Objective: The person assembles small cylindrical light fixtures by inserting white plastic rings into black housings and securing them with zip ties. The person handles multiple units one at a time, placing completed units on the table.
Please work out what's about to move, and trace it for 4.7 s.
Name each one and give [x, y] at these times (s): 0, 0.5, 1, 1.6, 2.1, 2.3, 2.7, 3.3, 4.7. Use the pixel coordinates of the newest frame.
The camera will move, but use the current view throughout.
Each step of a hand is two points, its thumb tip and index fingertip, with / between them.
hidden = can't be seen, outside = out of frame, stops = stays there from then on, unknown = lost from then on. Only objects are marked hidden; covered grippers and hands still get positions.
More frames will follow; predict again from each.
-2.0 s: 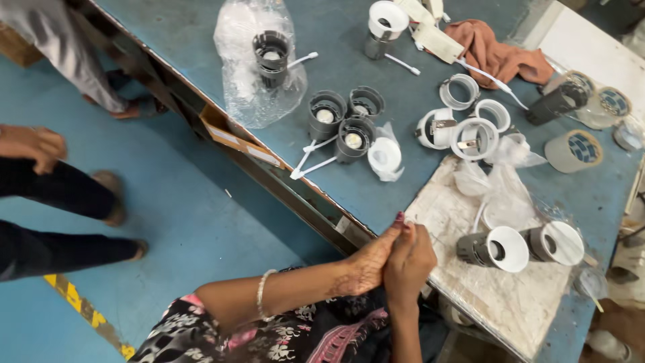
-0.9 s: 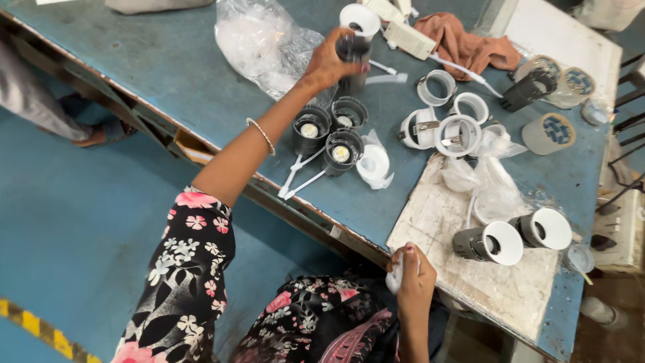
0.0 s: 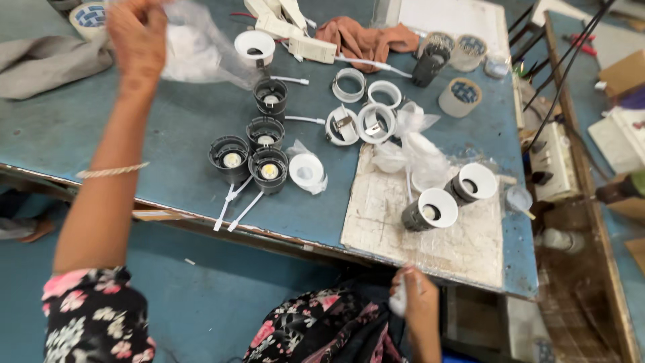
large clear plastic bag of wrappers: [197, 48] [457, 310] [390, 312] [415, 340] [384, 328] [344, 312] [311, 304] [367, 328] [350, 166]
small crumpled plastic wrapper: [399, 298] [473, 310] hidden hidden hidden hidden hidden hidden hidden
roll of clear tape: [461, 97] [461, 97] [461, 97] [461, 97] [461, 97] [461, 97] [461, 97] [461, 97] [447, 53]
left hand: [165, 17]/[159, 20] outside outside outside/[498, 322] [407, 337]/[422, 315] [368, 292]/[377, 278] [334, 301]/[349, 283] [397, 318]/[402, 291] [337, 220]/[332, 205]
right hand: [409, 266]/[395, 275] [434, 283]/[458, 262] [411, 326]/[425, 297] [471, 356]/[475, 333] outside/[434, 336] [374, 350]/[411, 302] [352, 326]/[374, 286] [376, 318]/[376, 305] [432, 67]/[453, 63]

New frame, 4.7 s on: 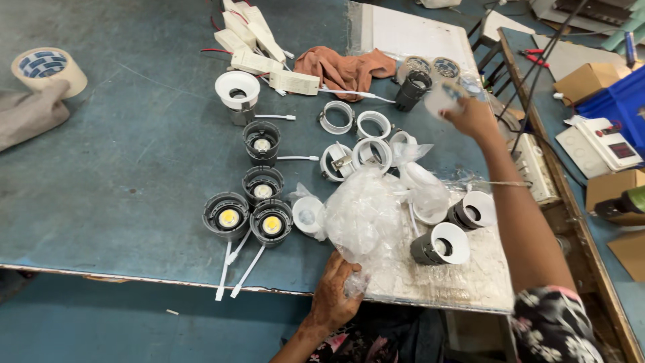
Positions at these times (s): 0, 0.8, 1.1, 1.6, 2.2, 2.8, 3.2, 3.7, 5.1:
large clear plastic bag of wrappers: [363, 217] [367, 214] [358, 215] [353, 215] [347, 217] [82, 79] [166, 150] [170, 168] [170, 168]
roll of clear tape: [446, 100] [356, 214] [357, 218] [358, 232] [344, 224] [24, 94] [179, 155] [187, 161] [187, 161]
dark light fixture with white reflector: [440, 245] [440, 245] [440, 245] [440, 245] [440, 245] [440, 245] [440, 245] [440, 245] [463, 252]
white plastic ring with spring clips: [337, 161] [337, 161] [337, 161] [337, 161] [337, 161] [337, 161] [337, 161] [337, 161] [350, 250]
left hand: [366, 285]/[358, 269] [362, 248]/[354, 221] [365, 248]/[354, 230] [361, 257]/[357, 221] [330, 255]/[344, 242] [107, 118]/[82, 90] [190, 186]/[189, 165] [311, 277]/[315, 264] [365, 289]/[344, 223]
right hand: [433, 113]/[450, 107] [360, 248]/[363, 228] [379, 252]/[382, 223] [365, 230]/[366, 227] [385, 236]/[382, 231] [386, 233]/[383, 231] [381, 231]/[379, 230] [373, 229]/[373, 224] [464, 248]/[483, 238]

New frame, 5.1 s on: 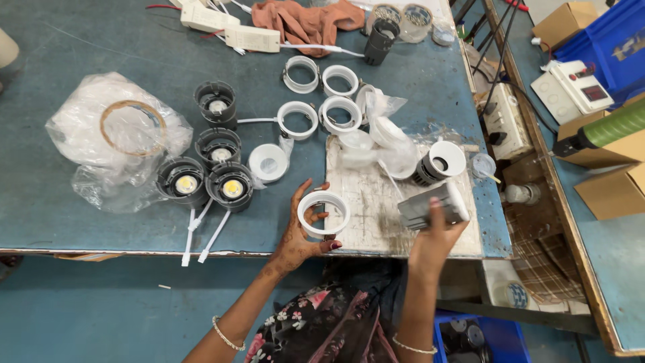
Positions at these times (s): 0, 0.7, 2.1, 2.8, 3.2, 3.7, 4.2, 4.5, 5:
dark light fixture with white reflector: [433, 207] [406, 229] [348, 247] [359, 247] [359, 233] [348, 207] [342, 234] stops
white plastic ring with spring clips: [324, 213] [338, 232] [343, 249] [353, 248] [356, 236] [347, 209] [342, 241] [340, 243] [340, 250]
left hand: [337, 248]/[315, 186] [347, 260]/[329, 201] [342, 288]/[350, 208] [354, 286]/[358, 211] [367, 265]/[351, 200] [348, 237]/[330, 188] [329, 250]/[320, 245] [326, 248]/[315, 241] [334, 251]/[325, 241]
right hand: [434, 203]/[454, 193] [393, 225]/[418, 197] [360, 287]/[343, 223] [360, 279]/[362, 216] [357, 237]/[385, 217] [366, 215]/[371, 218] [354, 249]/[361, 255] [351, 254]/[358, 260] [356, 254]/[365, 247]

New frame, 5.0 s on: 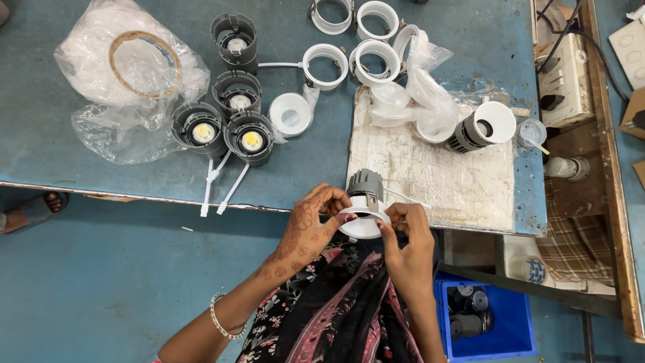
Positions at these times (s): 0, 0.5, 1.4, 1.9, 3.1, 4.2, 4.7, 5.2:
dark light fixture with white reflector: [364, 204] [366, 204] [352, 200] outside outside stops
dark light fixture with white reflector: [484, 126] [484, 126] [484, 126] [484, 126] [515, 180] [436, 208] [432, 214] [396, 210]
white plastic ring with spring clips: [364, 218] [363, 216] [352, 201] outside outside hidden hidden hidden
white plastic ring with spring clips: [324, 66] [324, 66] [324, 66] [324, 66] [324, 66] [369, 189] [366, 187] [369, 208]
left hand: [357, 218]/[348, 206] [356, 209]/[349, 200] [341, 190]/[326, 188] outside [342, 81]/[302, 43] [377, 220]/[380, 153] [371, 222]/[365, 154] [369, 240]/[368, 163]
right hand: [380, 222]/[390, 216] [383, 215]/[393, 215] [382, 208]/[376, 218] [417, 152]/[407, 166] [535, 182]/[533, 179] [471, 209]/[444, 191] [474, 205]/[443, 192] [392, 217]/[431, 185]

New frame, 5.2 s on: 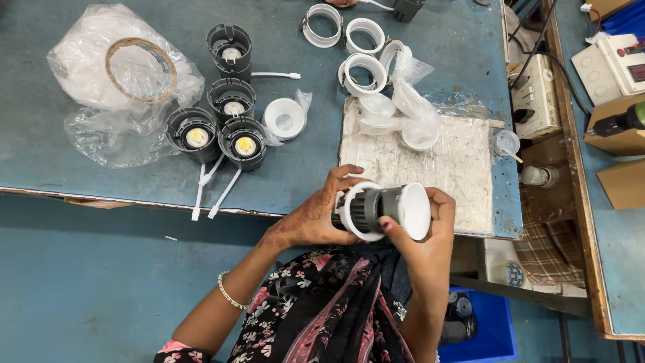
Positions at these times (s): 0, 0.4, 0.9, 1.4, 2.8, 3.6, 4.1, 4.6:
dark light fixture with white reflector: [391, 211] [381, 219] [379, 199] [373, 199] [375, 202] [375, 202] [369, 205] [349, 225]
white plastic ring with spring clips: [362, 212] [367, 217] [374, 200] [371, 203] [374, 208] [375, 202] [366, 209] [341, 238]
left hand: [362, 244]/[360, 169] [364, 252]/[369, 174] [365, 224]/[369, 160] [353, 204]/[348, 194] [360, 207]/[353, 197] [367, 189]/[356, 184] [359, 200]/[343, 203] [346, 223]/[345, 218]
right hand: [384, 220]/[419, 190] [355, 240]/[398, 197] [398, 202]/[404, 198] [376, 220]/[388, 217] [384, 216]/[394, 214] [391, 201]/[398, 207] [377, 213]/[387, 221] [356, 255]/[361, 245]

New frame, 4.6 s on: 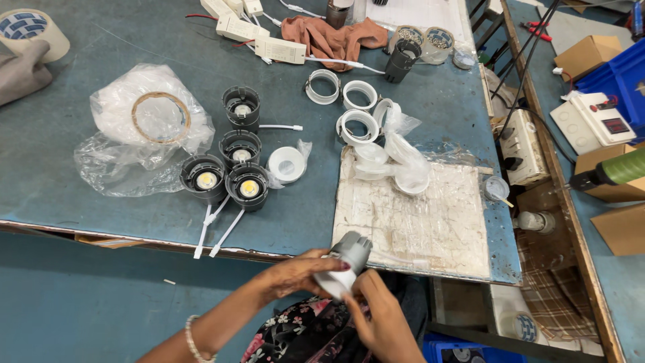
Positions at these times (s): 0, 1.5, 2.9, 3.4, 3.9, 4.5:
dark light fixture with white reflector: [343, 265] [347, 333] [336, 329] [335, 330] [337, 334] [362, 247]
white plastic ring with spring clips: [336, 279] [328, 335] [327, 327] [328, 328] [344, 289] [364, 244]
left hand: [340, 264]/[341, 260] outside/[355, 293] [316, 354]/[354, 313] [318, 344]/[352, 314] outside/[363, 323] [374, 299]/[358, 214]
right hand: [351, 298]/[356, 288] [372, 334]/[362, 302] [349, 348]/[340, 315] [349, 351]/[341, 313] [361, 359]/[348, 316] [347, 290]/[352, 254]

